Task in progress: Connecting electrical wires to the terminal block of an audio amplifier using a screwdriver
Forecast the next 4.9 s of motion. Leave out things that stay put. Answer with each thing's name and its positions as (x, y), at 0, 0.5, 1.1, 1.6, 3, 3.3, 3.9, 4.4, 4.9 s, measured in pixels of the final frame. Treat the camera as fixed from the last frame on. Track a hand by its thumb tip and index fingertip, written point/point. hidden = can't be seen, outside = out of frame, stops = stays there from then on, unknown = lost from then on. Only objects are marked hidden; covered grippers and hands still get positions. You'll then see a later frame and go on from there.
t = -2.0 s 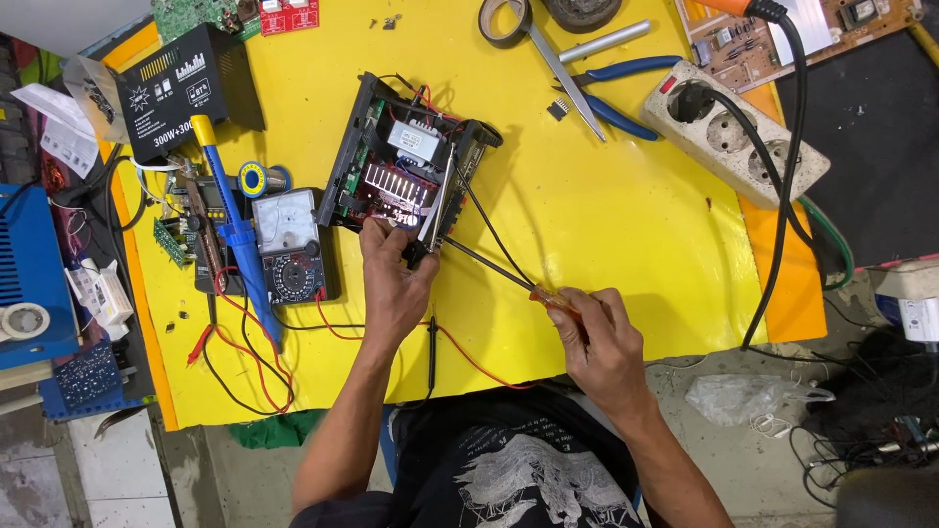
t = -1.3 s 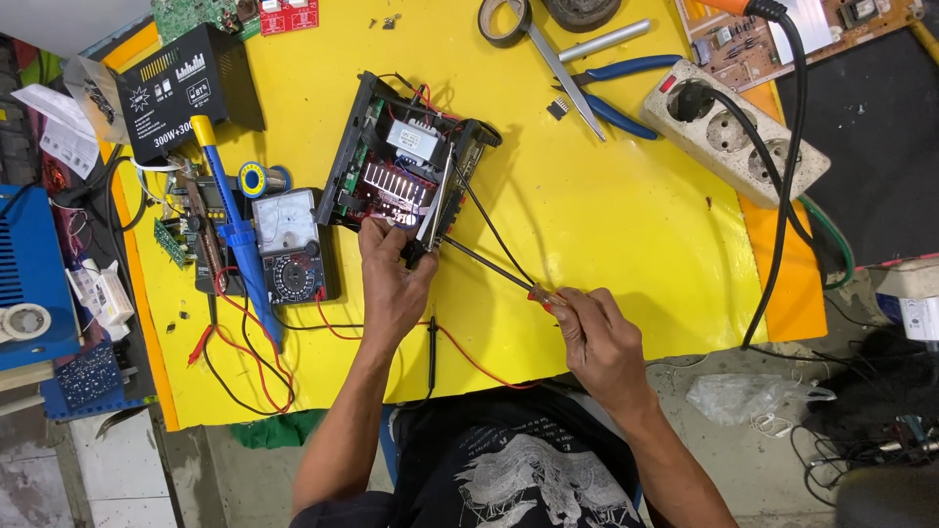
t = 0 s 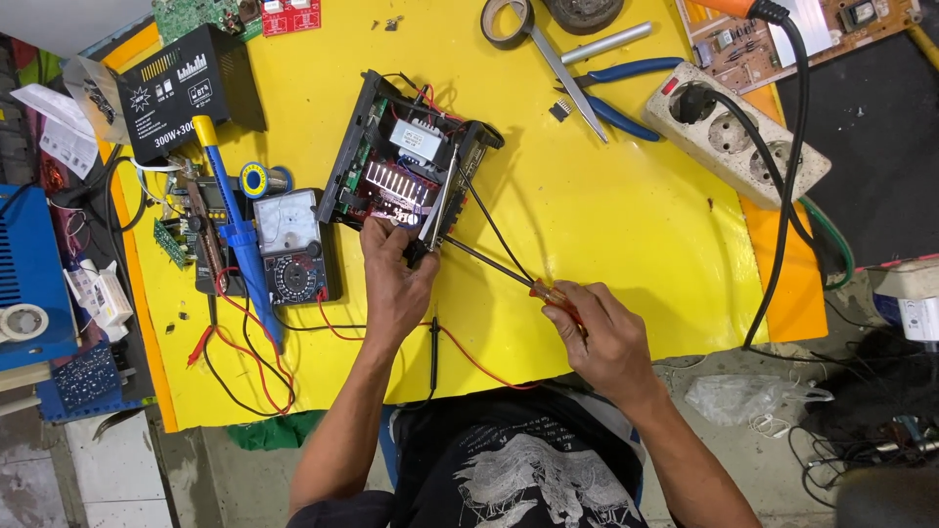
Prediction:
red-handled screwdriver: (524, 282) (523, 282) (560, 292) (599, 236) (546, 179) (542, 175) (540, 177) (526, 325) (531, 335)
small screw: hidden hidden hidden hidden hidden hidden hidden (408, 259) (446, 289)
left hand: (429, 255)/(425, 241) (426, 258)/(423, 243) (421, 269)/(415, 236) (378, 239)/(367, 219) outside outside (352, 13)/(354, 24) (394, 256)/(410, 263) (429, 276)/(447, 280)
right hand: (546, 311)/(558, 287) (543, 310)/(554, 288) (594, 313)/(592, 303) (621, 284)/(631, 261) (563, 218)/(578, 199) (559, 213)/(575, 196) (560, 217)/(573, 199) (561, 353)/(565, 330) (562, 361)/(567, 339)

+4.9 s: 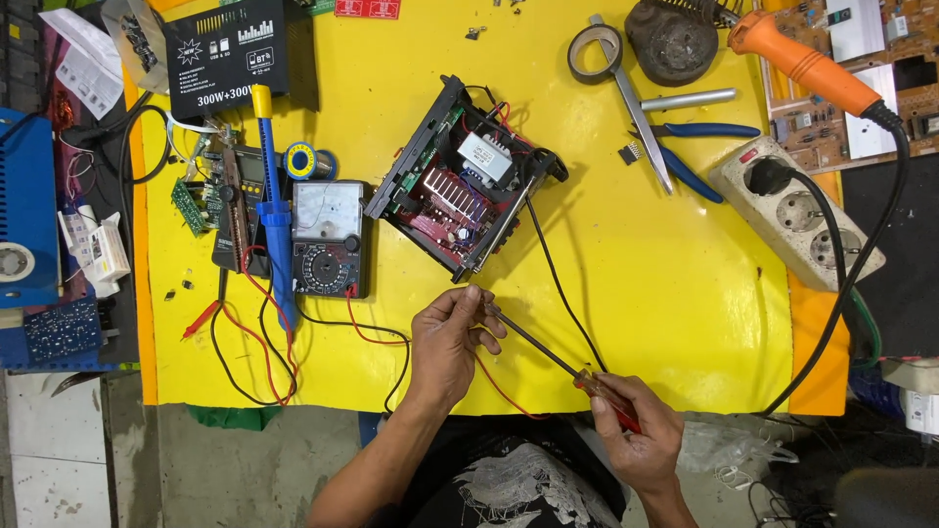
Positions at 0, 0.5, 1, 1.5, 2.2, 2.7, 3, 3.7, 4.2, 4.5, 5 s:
red-handled screwdriver: (566, 368) (558, 371) (552, 347) (556, 341) (555, 334) stops
small screw: (490, 308) (495, 299) (491, 275) (485, 271) (477, 270) hidden hidden hidden hidden hidden hidden
left hand: (476, 292)/(491, 298) (490, 291)/(501, 302) (489, 280)/(498, 271) (486, 280)/(496, 271) (472, 285)/(460, 271) stops
right hand: (596, 400)/(602, 378) (579, 411)/(596, 389) (571, 384)/(585, 363) (577, 374)/(588, 352) (588, 375)/(601, 352) (587, 377)/(599, 346) (582, 373)/(601, 354) (594, 370)/(593, 345) stops

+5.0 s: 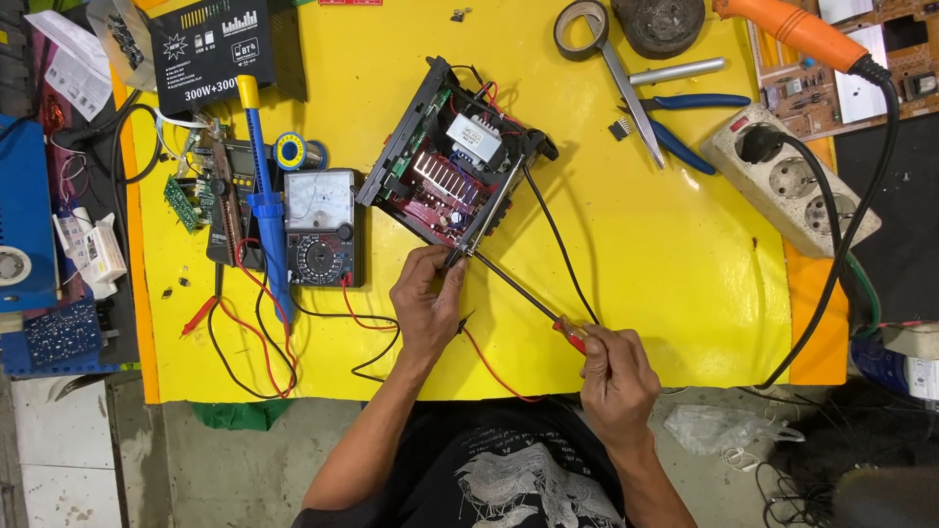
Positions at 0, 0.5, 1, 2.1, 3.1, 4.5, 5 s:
red-handled screwdriver: (546, 312) (542, 309) (530, 310) (526, 310) (526, 310) (549, 335) (573, 215)
left hand: (464, 261)/(457, 259) (463, 262)/(456, 262) (461, 261)/(456, 261) (459, 262)/(456, 260) (458, 260)/(455, 258) (461, 266)/(454, 258) (364, 216)/(354, 195)
right hand: (591, 345)/(589, 328) (581, 346)/(598, 325) (567, 349)/(584, 326) (580, 344)/(581, 323) (580, 346)/(581, 329) (591, 358)/(600, 340) (614, 238)/(619, 221)

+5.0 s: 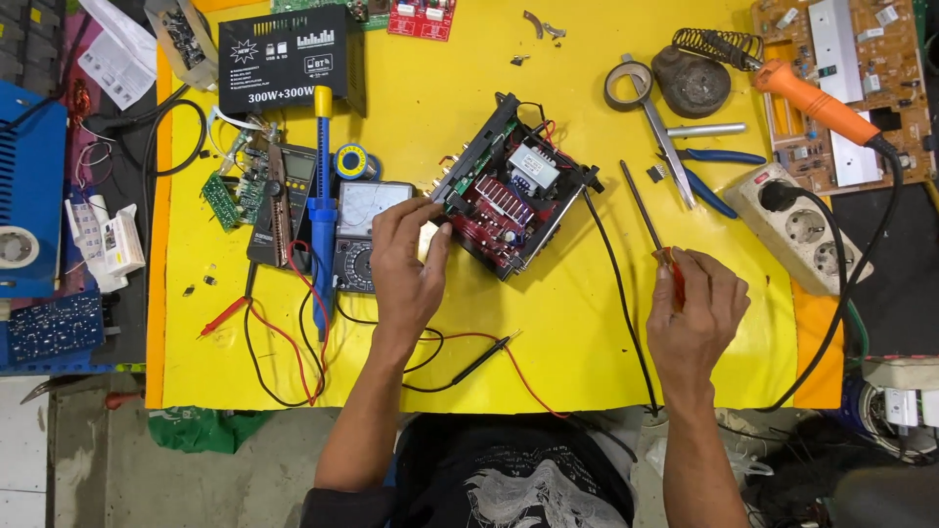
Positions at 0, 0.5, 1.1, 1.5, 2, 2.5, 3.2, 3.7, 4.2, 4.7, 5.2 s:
red-handled screwdriver: (654, 239) (630, 237) stops
left hand: (444, 225)/(438, 205) (450, 261)/(450, 243) (456, 205)/(439, 165) (460, 226)/(446, 193) (466, 237)/(454, 199) (541, 228)/(534, 225) (532, 230)/(523, 221) (493, 230)/(491, 224) (494, 231)/(492, 227) (498, 232)/(496, 226) (464, 226)/(473, 221)
right hand: (668, 265)/(674, 250) (521, 199)/(510, 185) (528, 218)/(526, 217) (538, 223)/(537, 216) (559, 229)/(550, 224) (549, 223)/(545, 219) (551, 220)/(557, 219) (556, 226)/(558, 226) (558, 227)/(556, 222) (561, 229)/(558, 222) (567, 234)/(560, 224)

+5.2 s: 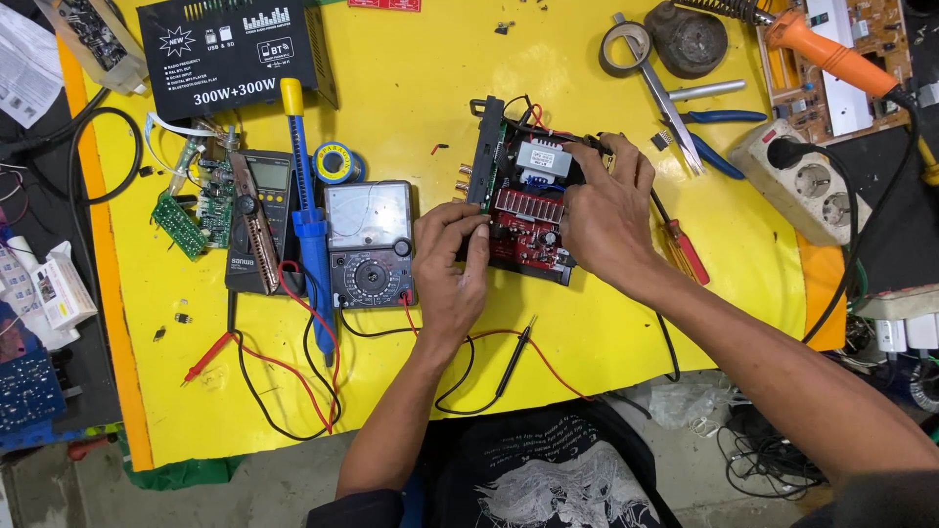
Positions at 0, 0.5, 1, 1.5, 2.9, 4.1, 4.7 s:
left hand: (479, 228)/(489, 221) (429, 268)/(436, 255) (450, 269)/(452, 254) (498, 245)/(498, 235) (461, 238)/(457, 212) stops
right hand: (579, 220)/(570, 210) (567, 228)/(559, 211) (501, 259)/(504, 261) (516, 254)/(514, 238) (484, 207)/(484, 204) stops

